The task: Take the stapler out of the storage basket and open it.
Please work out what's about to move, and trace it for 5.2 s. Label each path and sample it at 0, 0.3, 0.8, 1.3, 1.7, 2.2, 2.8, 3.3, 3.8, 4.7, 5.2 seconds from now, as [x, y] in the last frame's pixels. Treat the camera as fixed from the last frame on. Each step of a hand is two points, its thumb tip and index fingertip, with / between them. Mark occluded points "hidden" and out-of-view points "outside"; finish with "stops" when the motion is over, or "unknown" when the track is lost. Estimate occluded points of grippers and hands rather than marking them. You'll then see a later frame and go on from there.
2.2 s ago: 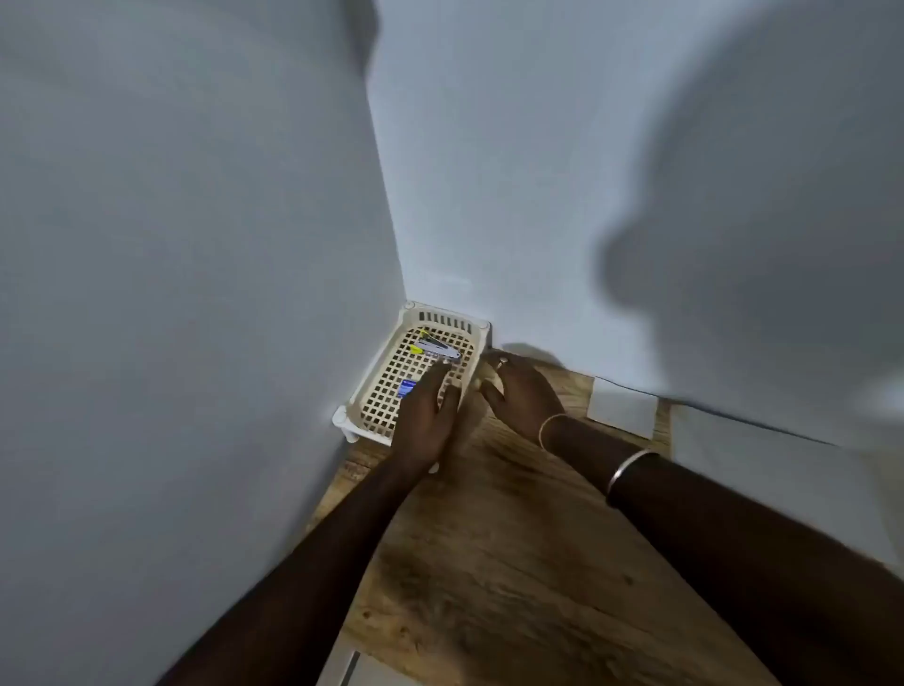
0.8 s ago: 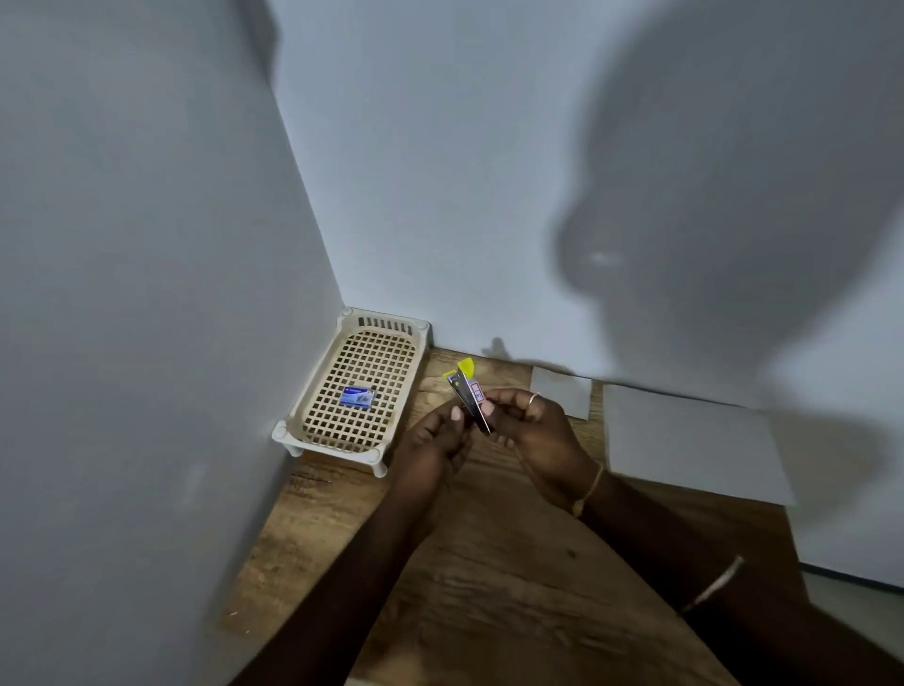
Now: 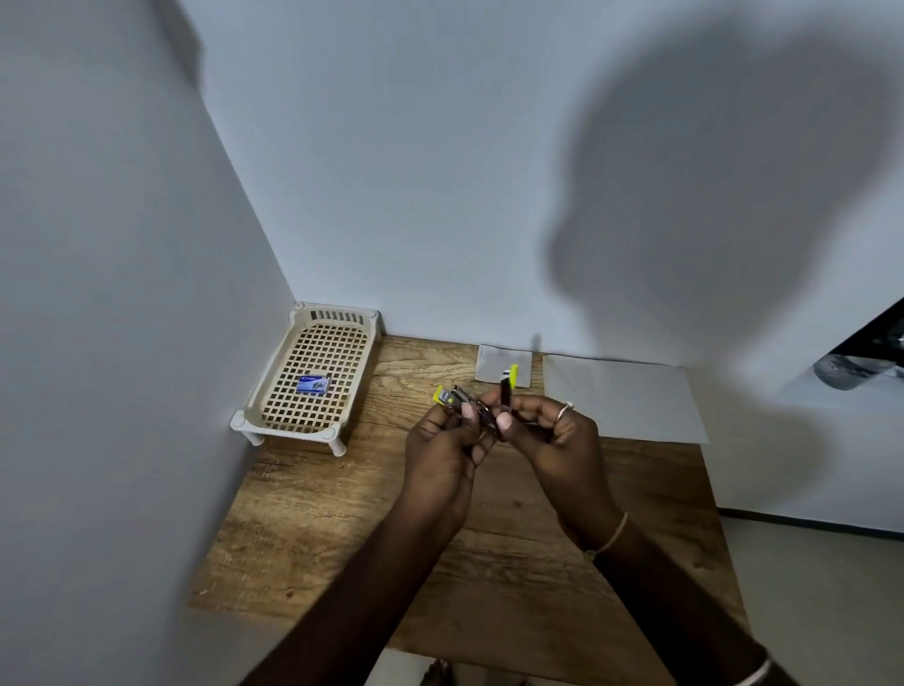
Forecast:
yellow and silver stapler: [487, 406] [505, 405] [484, 394] [456, 395] [451, 398] [460, 417] [451, 412] [505, 450] [437, 375] [470, 370] [520, 454]
left hand: [481, 420]/[484, 400] [463, 391]/[469, 379] [477, 389]/[482, 372] [473, 392]/[479, 377] [468, 392]/[476, 377] [457, 403]/[469, 394] [465, 399]/[475, 390] [492, 434]/[498, 405] [436, 366]/[441, 358] [442, 361]/[445, 353] [482, 460]/[465, 460]
right hand: [501, 419]/[499, 403] [531, 424]/[528, 413] [502, 384]/[482, 374] [486, 394]/[439, 380] [483, 391]/[439, 381] [472, 396]/[447, 398] [467, 388]/[468, 399] [482, 431]/[494, 410] [474, 388]/[492, 379] [496, 402]/[499, 359] [542, 470]/[542, 437]

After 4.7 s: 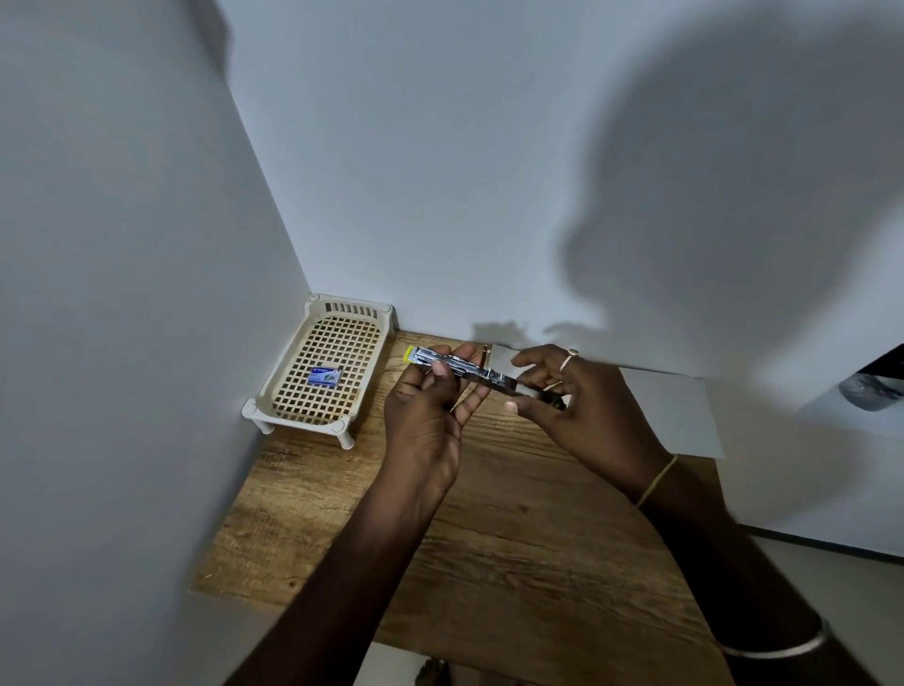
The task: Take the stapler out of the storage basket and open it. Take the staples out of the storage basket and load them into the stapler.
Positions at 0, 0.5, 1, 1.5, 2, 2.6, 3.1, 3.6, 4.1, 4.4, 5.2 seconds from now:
yellow and silver stapler: [484, 376] [529, 462] [525, 507] [521, 517] [521, 517] [477, 503] stops
small blue staple box: [323, 376] [323, 376] [323, 376] [323, 376] [323, 376] [323, 376] [322, 373] [327, 371] [397, 424] [428, 444] [451, 459]
left hand: [454, 361]/[458, 354] [489, 463]/[472, 462] [483, 510]/[476, 482] [480, 524]/[473, 495] [482, 521]/[474, 486] [354, 401]/[350, 381] [302, 384]/[305, 365] [309, 381]/[311, 359] [401, 435]/[404, 408] [428, 456]/[434, 427] [451, 470]/[456, 441]
right hand: [507, 406]/[513, 362] [551, 477]/[552, 443] [549, 519]/[546, 490] [538, 534]/[542, 502] [538, 539]/[547, 500] [425, 420]/[425, 407] [341, 381]/[343, 362] [341, 376]/[344, 357] [408, 435]/[416, 405] [449, 460]/[459, 424] [484, 478]/[483, 467]

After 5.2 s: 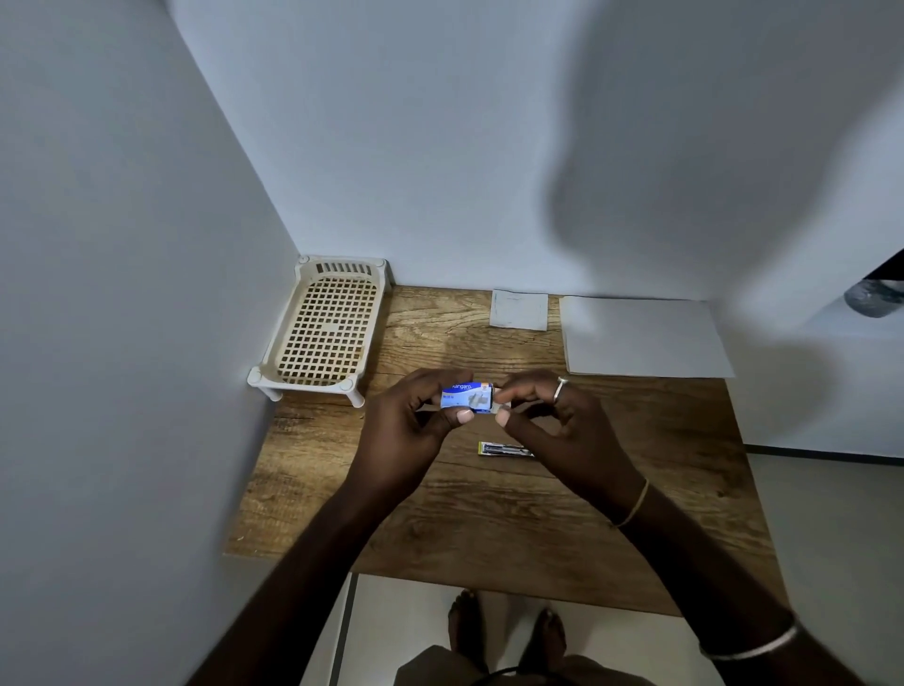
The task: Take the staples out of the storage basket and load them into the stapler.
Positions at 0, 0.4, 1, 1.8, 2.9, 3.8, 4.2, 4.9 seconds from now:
small blue staple box: [466, 397] [475, 409] [485, 438] [481, 444] [477, 442] [459, 447] [452, 456] [419, 502]
strip of metal staples: hidden hidden hidden hidden hidden hidden [503, 453] [475, 468]
left hand: [468, 408]/[470, 379] [477, 420]/[479, 391] [489, 445]/[491, 412] [479, 449]/[480, 412] [475, 450]/[470, 400] [461, 456]/[448, 408] [453, 470]/[449, 426] [437, 515]/[418, 483]
right hand: [502, 413]/[499, 402] [500, 422]/[503, 416] [508, 452]/[503, 429] [506, 459]/[511, 435] [502, 450]/[495, 447] [490, 461]/[487, 456] [514, 459]/[513, 459] [443, 486]/[445, 491]

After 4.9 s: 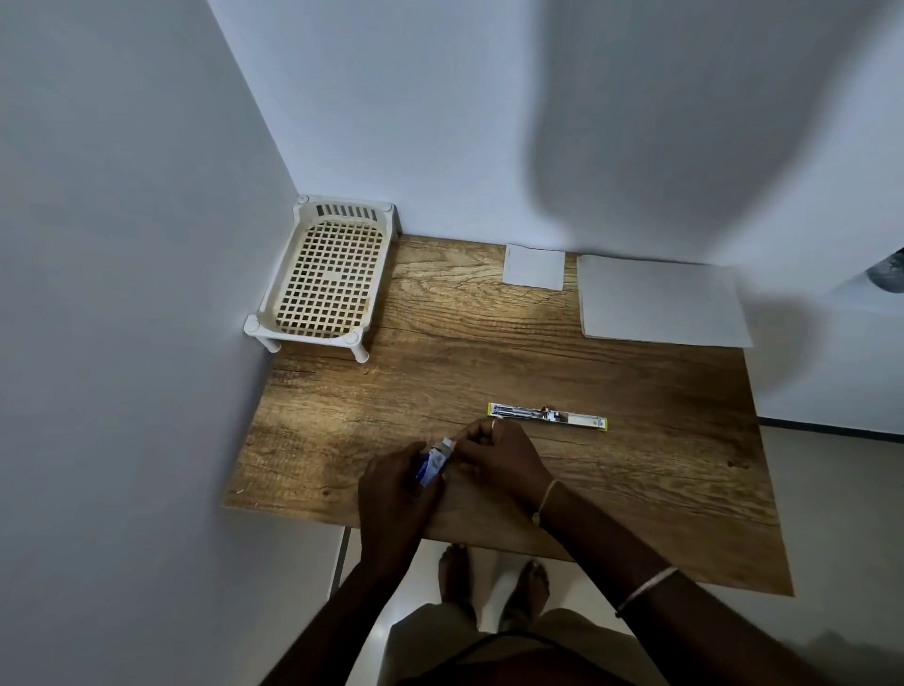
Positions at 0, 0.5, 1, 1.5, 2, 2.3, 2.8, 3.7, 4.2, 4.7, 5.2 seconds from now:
yellow and silver stapler: [548, 416] [548, 416] [548, 416] [548, 416] [514, 411] [506, 411] [508, 412] [503, 373] [498, 361] [501, 356] [501, 353]
strip of metal staples: [489, 430] [468, 439] [512, 436] [534, 436] hidden hidden hidden hidden hidden hidden hidden
left hand: [445, 475]/[426, 442] [452, 469]/[418, 430] [500, 443]/[510, 422] [530, 446]/[535, 425] [495, 421]/[495, 397] [484, 428]/[487, 406] [482, 425]/[487, 405] [498, 377]/[507, 367] [504, 370]/[508, 358] [510, 368]/[511, 355] [508, 364]/[512, 356]
right hand: [453, 446]/[455, 451] [469, 439]/[479, 447] [518, 437]/[516, 439] [530, 444]/[532, 426] [524, 392]/[522, 380] [522, 402]/[514, 397] [520, 404]/[516, 405] [510, 383]/[497, 365] [506, 370]/[497, 347] [516, 364]/[503, 342] [516, 357]/[500, 337]

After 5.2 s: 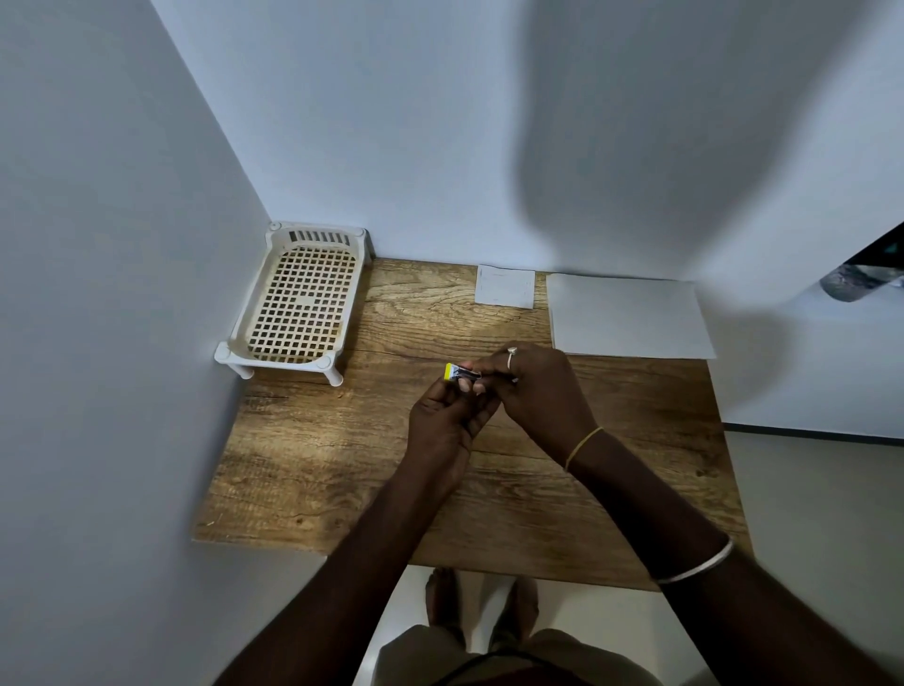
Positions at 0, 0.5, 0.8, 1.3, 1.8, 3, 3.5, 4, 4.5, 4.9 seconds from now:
right hand: [483, 377]/[466, 358] [485, 380]/[466, 359] [486, 377]/[468, 359] [483, 382]/[465, 362] [483, 380]/[465, 363] [491, 386]/[475, 373] [490, 394]/[494, 382] [486, 388]/[485, 362] [481, 375]/[474, 363] [484, 381]/[475, 377]

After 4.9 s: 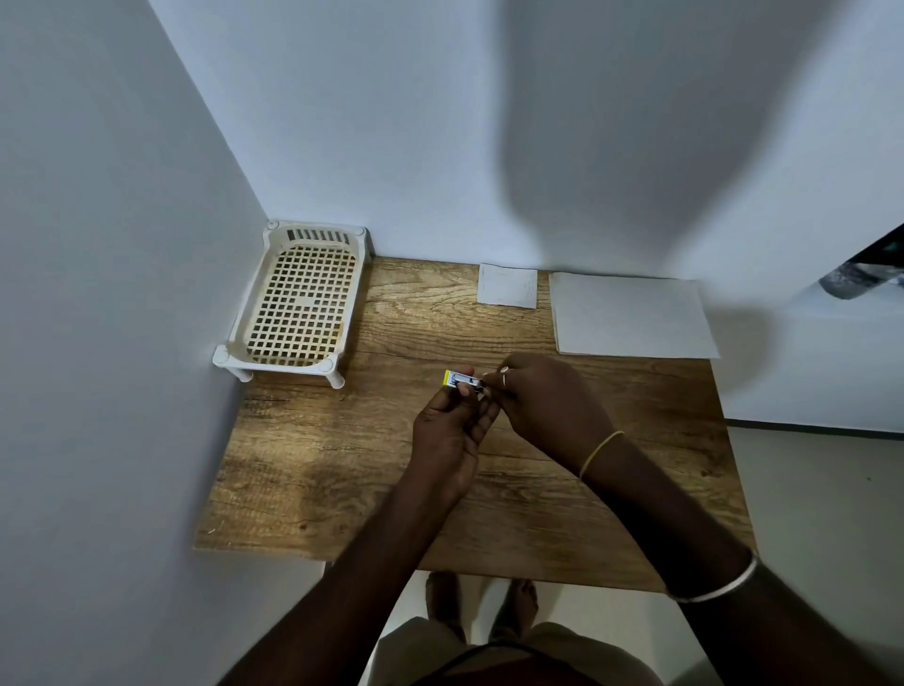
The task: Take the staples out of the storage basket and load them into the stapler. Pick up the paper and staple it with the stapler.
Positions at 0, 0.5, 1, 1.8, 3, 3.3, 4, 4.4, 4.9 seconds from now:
yellow and silver stapler: [469, 380] [511, 390] [493, 366] [515, 364] [541, 403] [544, 432] [544, 445] stops
left hand: [476, 394]/[479, 371] [471, 393]/[472, 371] [493, 386]/[499, 378] [504, 383]/[510, 370] [526, 415]/[521, 382] [529, 456]/[525, 413] [531, 464]/[525, 421] [538, 475]/[521, 415] [496, 387]/[493, 325]
right hand: [492, 386]/[483, 382] [555, 413]/[555, 393] [495, 376]/[489, 338] [520, 378]/[513, 342] [557, 410]/[550, 388] [566, 451]/[550, 426] [563, 458]/[552, 435] [553, 462]/[554, 430] [519, 382]/[526, 330]

